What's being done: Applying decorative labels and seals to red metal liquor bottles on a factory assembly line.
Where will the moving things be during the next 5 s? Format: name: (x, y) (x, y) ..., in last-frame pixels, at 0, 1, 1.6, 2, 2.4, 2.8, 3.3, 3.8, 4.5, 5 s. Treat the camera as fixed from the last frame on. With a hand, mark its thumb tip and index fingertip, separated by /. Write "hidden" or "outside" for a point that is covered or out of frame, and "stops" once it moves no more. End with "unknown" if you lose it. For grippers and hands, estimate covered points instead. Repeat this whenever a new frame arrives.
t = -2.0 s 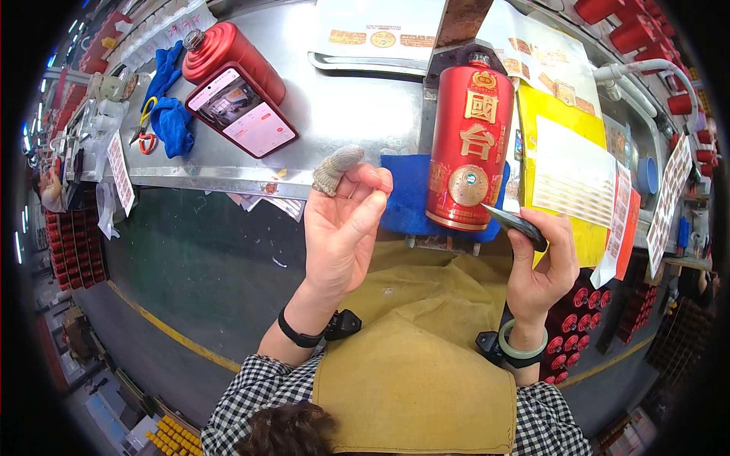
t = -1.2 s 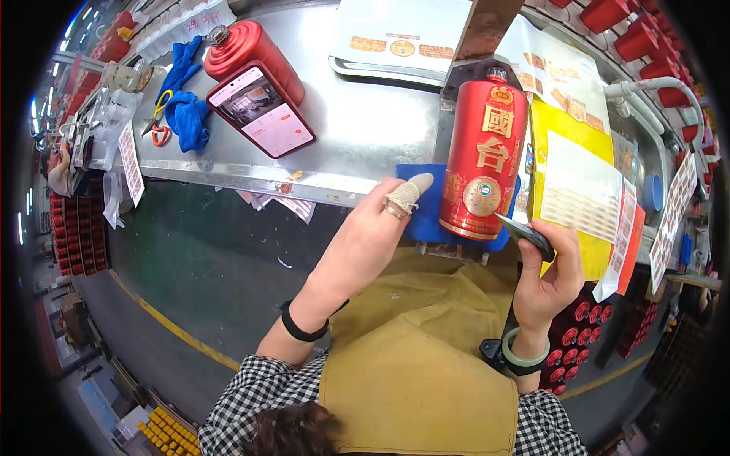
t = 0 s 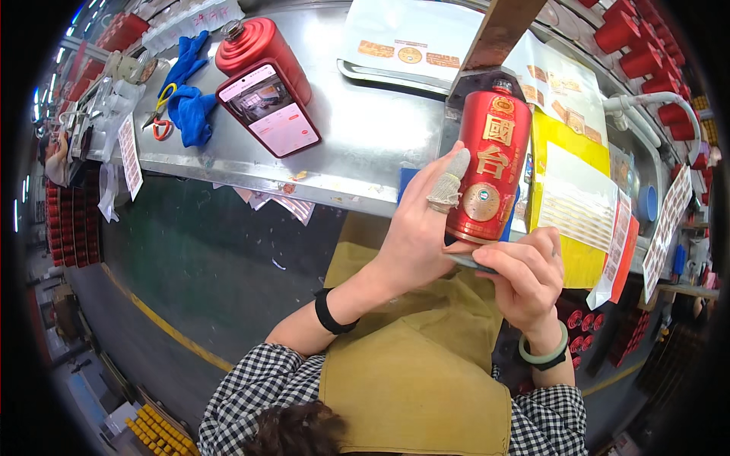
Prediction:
smartphone in red case: (268, 109) (268, 109) (268, 109) (268, 109) (268, 109) (266, 112) (295, 131) (293, 130) (278, 117) (278, 117)
dark green flat scraper: (470, 262) (533, 227) (532, 227) (534, 228) (535, 229) (535, 228) (551, 225) (547, 350) (581, 399) (605, 444)
left hand: (473, 234)/(473, 160) (449, 246)/(424, 166) (449, 246)/(425, 168) (420, 225)/(363, 159) (226, 145)/(248, 124) (238, 131)/(259, 113) (246, 141)/(275, 128) (237, 137)/(257, 125) (246, 129)/(269, 120) (237, 141)/(252, 122)
right hand: (489, 261)/(482, 253) (528, 228)/(544, 217) (525, 228)/(542, 218) unknown

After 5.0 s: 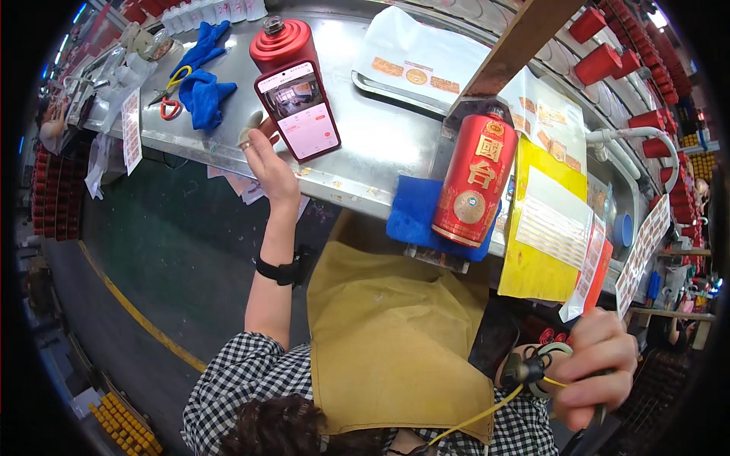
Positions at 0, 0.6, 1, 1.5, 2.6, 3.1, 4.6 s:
dark green flat scraper: (595, 408) (556, 377) (604, 372) (566, 376) (583, 327) (586, 330) (592, 327)
left hand: (251, 130)/(265, 115) (485, 385)/(501, 390) (460, 371)/(463, 354) (449, 355)/(447, 324) (352, 440)/outside (337, 453)/(360, 450) outside/(385, 455)
right hand: (556, 426)/(565, 387) (500, 361)/(530, 338) (566, 395)/(583, 354) (487, 361)/(548, 353) (548, 325)/(556, 313) (523, 375)/(568, 358) (558, 347)/(573, 311)

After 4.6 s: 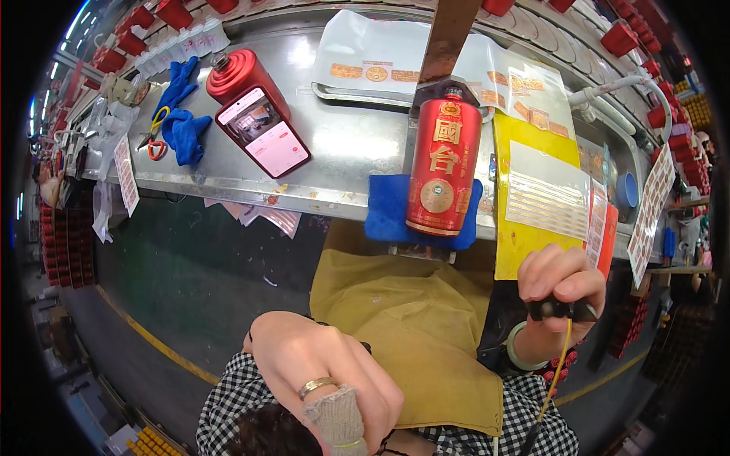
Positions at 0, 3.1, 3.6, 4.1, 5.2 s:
dark green flat scraper: (579, 311) hidden hidden (570, 289) (555, 281)
left hand: (317, 453)/(344, 450) (222, 114)/(217, 105) (245, 116)/(223, 104) (239, 141)/(226, 125) (261, 159)/(233, 141)

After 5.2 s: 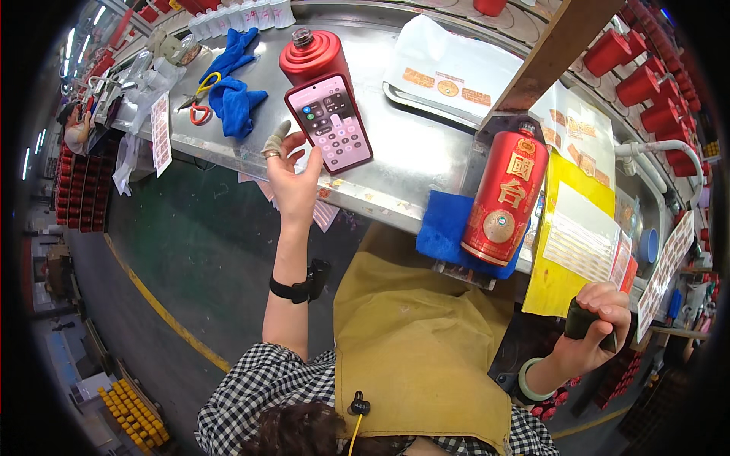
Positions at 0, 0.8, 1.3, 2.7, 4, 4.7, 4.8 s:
dark green flat scraper: (586, 324) (584, 324) hidden (421, 412) hidden hidden hidden
right hand: (599, 336)/(594, 312) (596, 335)/(589, 313) outside (381, 433)/(349, 424) outside outside outside

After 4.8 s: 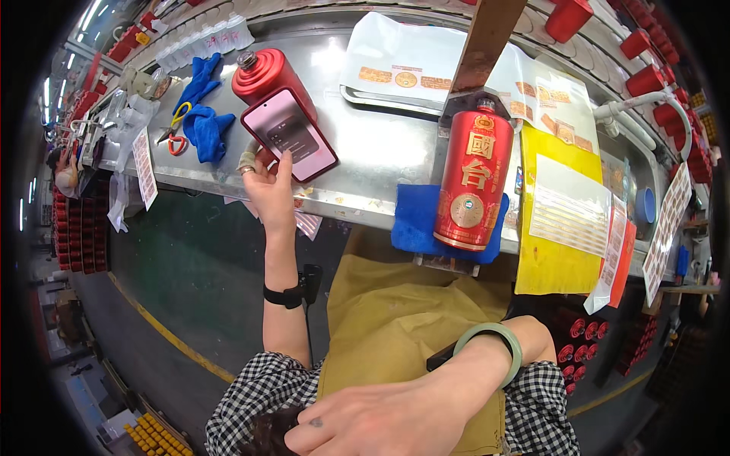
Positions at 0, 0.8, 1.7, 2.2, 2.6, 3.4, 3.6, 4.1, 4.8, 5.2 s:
left hand: (289, 152)/(261, 136) (271, 155)/(253, 140) stops

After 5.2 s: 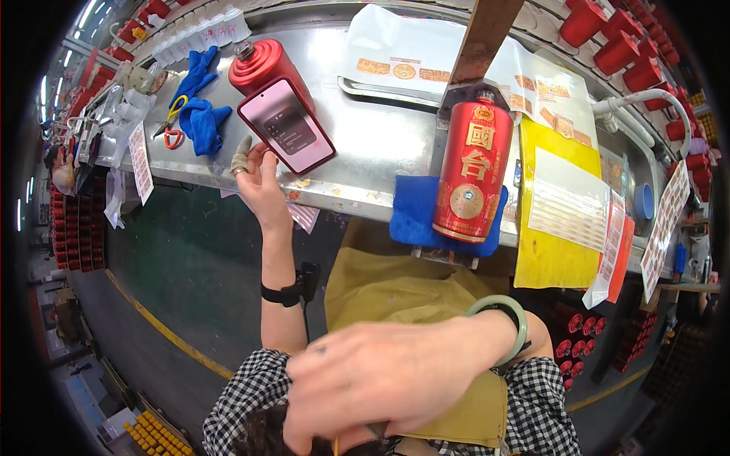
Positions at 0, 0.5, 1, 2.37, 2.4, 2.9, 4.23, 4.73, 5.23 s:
dark green flat scraper: (374, 430) (465, 320) (552, 277) (519, 281) (519, 279) (515, 279) hidden hidden (501, 279)
left hand: (269, 153)/(251, 138) (281, 177)/(246, 155) (381, 198)/(354, 159) (304, 115)/(242, 117) (304, 111)/(242, 115) (308, 94)/(224, 111) (307, 98)/(235, 111) (312, 102)/(237, 114) (274, 150)/(267, 135)
right hand: (339, 447)/(318, 441) (409, 368)/(389, 318) (534, 263)/(528, 257) (532, 248)/(501, 248) stops

